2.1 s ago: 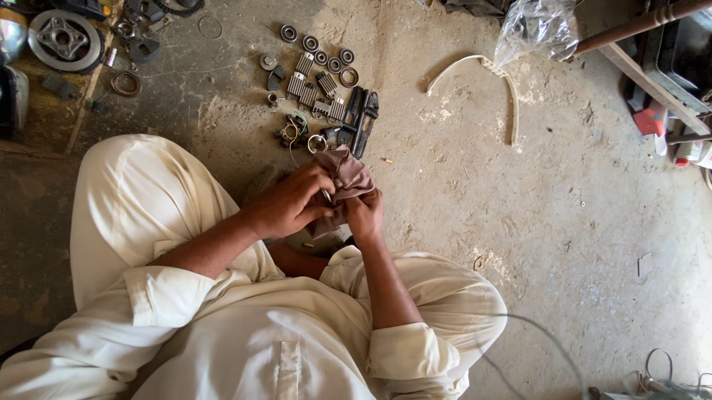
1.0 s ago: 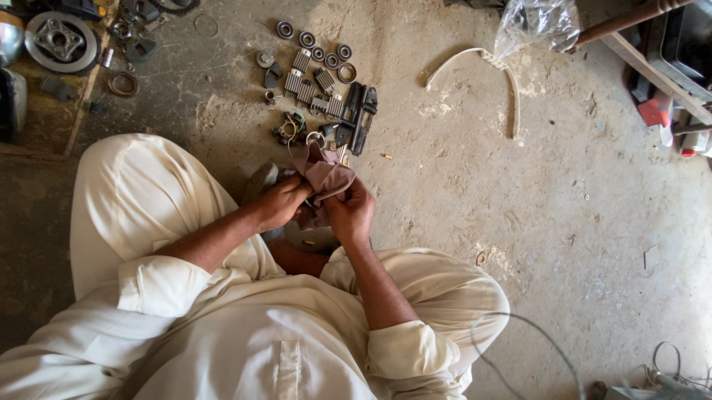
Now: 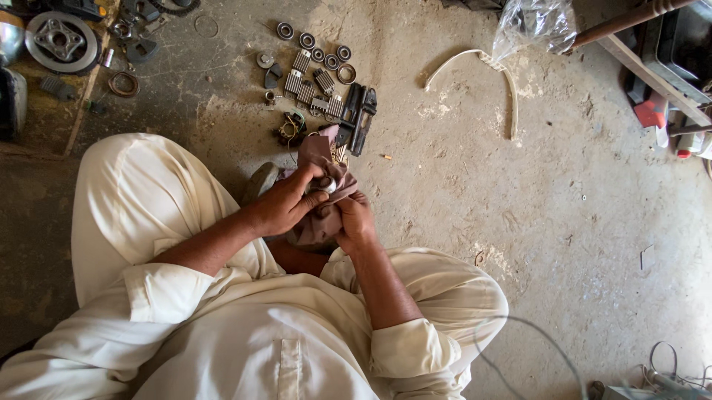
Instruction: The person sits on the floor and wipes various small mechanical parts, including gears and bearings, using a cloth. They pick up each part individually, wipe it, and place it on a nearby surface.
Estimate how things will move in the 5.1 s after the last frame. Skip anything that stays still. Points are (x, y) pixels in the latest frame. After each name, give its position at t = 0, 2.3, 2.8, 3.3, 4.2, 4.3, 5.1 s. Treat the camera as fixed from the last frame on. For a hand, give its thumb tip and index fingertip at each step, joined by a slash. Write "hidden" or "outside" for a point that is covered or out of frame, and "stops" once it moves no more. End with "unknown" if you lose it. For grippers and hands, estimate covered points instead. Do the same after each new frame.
mauve-brown cloth rag: (324, 191) (332, 176) (333, 178) (449, 189) (414, 171) (410, 174) (339, 198)
small round metal gear: (265, 60) (265, 60) (265, 60) (265, 60) (267, 45) (291, 42) hidden
right hand: (330, 191)/(326, 183) (332, 189)/(328, 187) (336, 190)/(332, 185) (403, 194)/(404, 172) (380, 172)/(400, 166) (416, 179)/(415, 158) (329, 212)/(329, 190)

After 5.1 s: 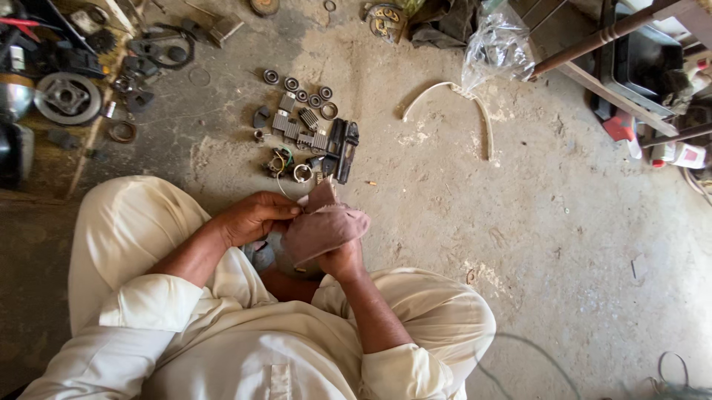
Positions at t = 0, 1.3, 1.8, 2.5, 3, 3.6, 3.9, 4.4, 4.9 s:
mauve-brown cloth rag: (324, 227) (326, 220) (332, 220) (324, 210) (316, 216) (334, 211) (323, 210) (319, 214) (315, 214)
small round metal gear: hidden hidden (304, 189) (313, 210) (300, 220) (294, 193) (306, 201) hidden hidden
left hand: (292, 210)/(303, 210) (304, 212)/(311, 200) (306, 202)/(308, 179) (307, 217)/(317, 203) (297, 210)/(306, 214) (302, 206)/(302, 181) (302, 218)/(311, 189) (309, 229)/(313, 213) (300, 224)/(308, 209)
right hand: (314, 241)/(313, 219) (315, 219)/(319, 202) (352, 207)/(338, 198) (323, 217)/(325, 210) (317, 221)/(320, 211) (342, 205)/(339, 200) (317, 214)/(321, 204) (326, 206)/(325, 200) (312, 221)/(316, 205)

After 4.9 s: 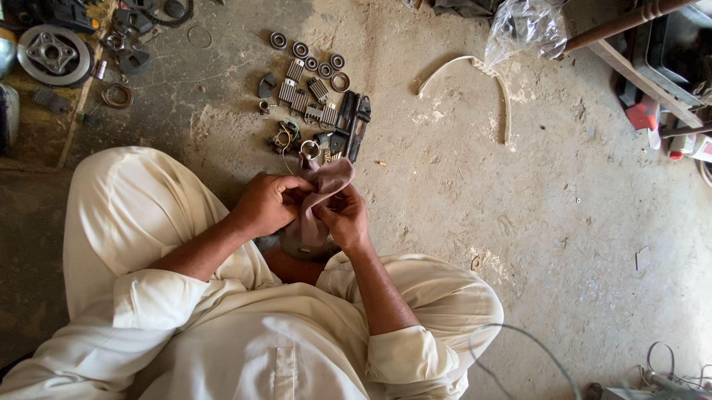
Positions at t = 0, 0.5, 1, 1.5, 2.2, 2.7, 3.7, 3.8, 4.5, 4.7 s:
small round metal gear: hidden hidden hidden hidden (310, 190) (312, 183) hidden hidden (303, 179) (302, 162)
left hand: (305, 205)/(314, 190) (300, 207)/(308, 189) (306, 203)/(310, 193) (308, 206)/(312, 198) (307, 198)/(303, 184) (307, 187)/(310, 174) (296, 178)/(308, 173) (298, 181)/(309, 171) (301, 189)/(307, 169) (300, 181)/(304, 158)
right hand: (317, 202)/(322, 185) (313, 206)/(313, 187) (324, 196)/(319, 192) (324, 200)/(321, 188) (320, 198)/(318, 189) (327, 191)/(325, 185) (314, 202)/(314, 185) (314, 201)/(313, 186) (315, 204)/(313, 191) (346, 191)/(342, 177)

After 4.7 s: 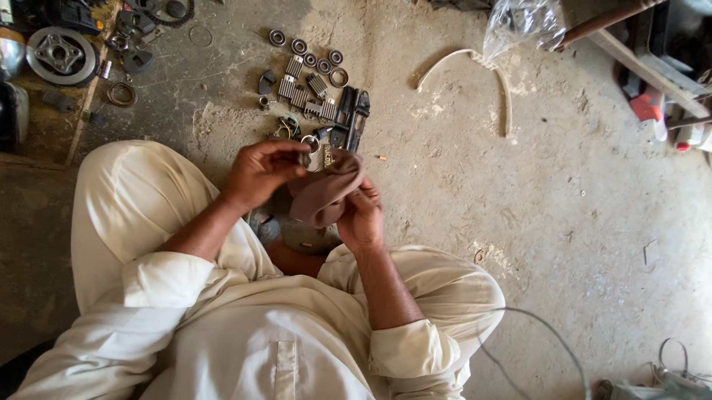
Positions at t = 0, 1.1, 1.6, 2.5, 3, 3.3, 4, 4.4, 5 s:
mauve-brown cloth rag: (327, 189) (328, 197) (324, 192) (323, 197) (320, 196) (428, 165) (425, 174) (433, 172) (402, 173)
small round metal gear: (304, 159) hidden outside hidden hidden hidden hidden hidden hidden
small metal bushing piece: (264, 102) (264, 102) (264, 102) (264, 102) (264, 102) (264, 102) (264, 102) (269, 103) (318, 117)
left hand: (303, 178)/(306, 155) outside outside outside unknown
right hand: (348, 187)/(344, 174) (357, 190)/(348, 176) (353, 189)/(344, 177) (352, 194)/(345, 183) (349, 192)/(342, 178) (444, 156)/(437, 134) (489, 194)/(466, 151) (468, 194)/(468, 163) (422, 189)/(419, 162)

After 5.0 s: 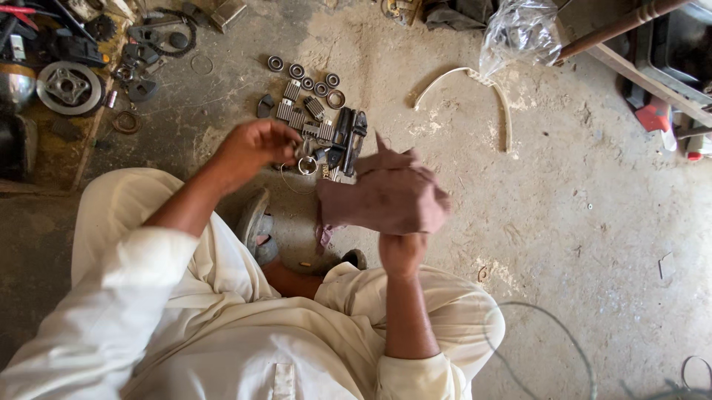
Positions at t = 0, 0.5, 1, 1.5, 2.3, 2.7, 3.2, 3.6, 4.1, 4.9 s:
mauve-brown cloth rag: (387, 198) (319, 212) (326, 211) (325, 211) (316, 209) (315, 210) (315, 213) (314, 202) (312, 207) (308, 201)
small metal bushing piece: (303, 148) (282, 209) hidden hidden (285, 206) (288, 205) (284, 190) (285, 203) (288, 203) hidden
left hand: (288, 154)/(290, 143) (279, 210)/(287, 199) (287, 217)/(293, 207) (290, 215)/(296, 206) (290, 216)/(294, 203) (287, 211)/(294, 195) (281, 195)/(284, 183) (287, 215)/(292, 197) (292, 211)/(296, 195) (288, 214)/(290, 205)
right hand: (407, 213)/(404, 186) (305, 231)/(294, 225) (315, 217)/(315, 206) (313, 221)/(310, 213) (315, 217)/(308, 217) (308, 217)/(305, 214) (323, 217)/(315, 220) (308, 214)/(303, 212) stops

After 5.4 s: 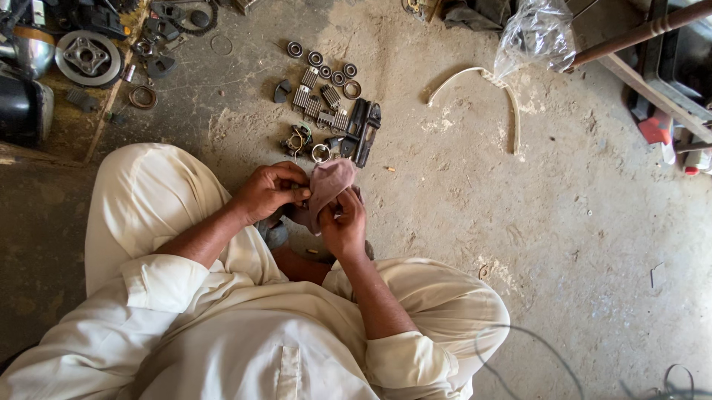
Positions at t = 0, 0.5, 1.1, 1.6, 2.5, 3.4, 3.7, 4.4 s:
mauve-brown cloth rag: (327, 187) (339, 192) (333, 194) (323, 189) (326, 199) (329, 189) (339, 190) (329, 202)
small metal bushing piece: hidden (306, 175) (316, 203) (317, 201) (320, 198) (315, 185) (320, 190) (319, 191)
left hand: (307, 194)/(308, 189) (306, 187)/(312, 166) (323, 223)/(324, 189) (310, 193)/(306, 191) (319, 209)/(319, 194) (307, 191)/(311, 180) (309, 194)/(315, 175) (309, 193)/(314, 181)
right hand: (326, 204)/(325, 202) (360, 190)/(352, 173) (331, 197)/(331, 184) (324, 204)/(324, 184) (331, 195)/(327, 189) (325, 199)/(326, 194) (342, 190)/(338, 191) (330, 190)/(327, 185)

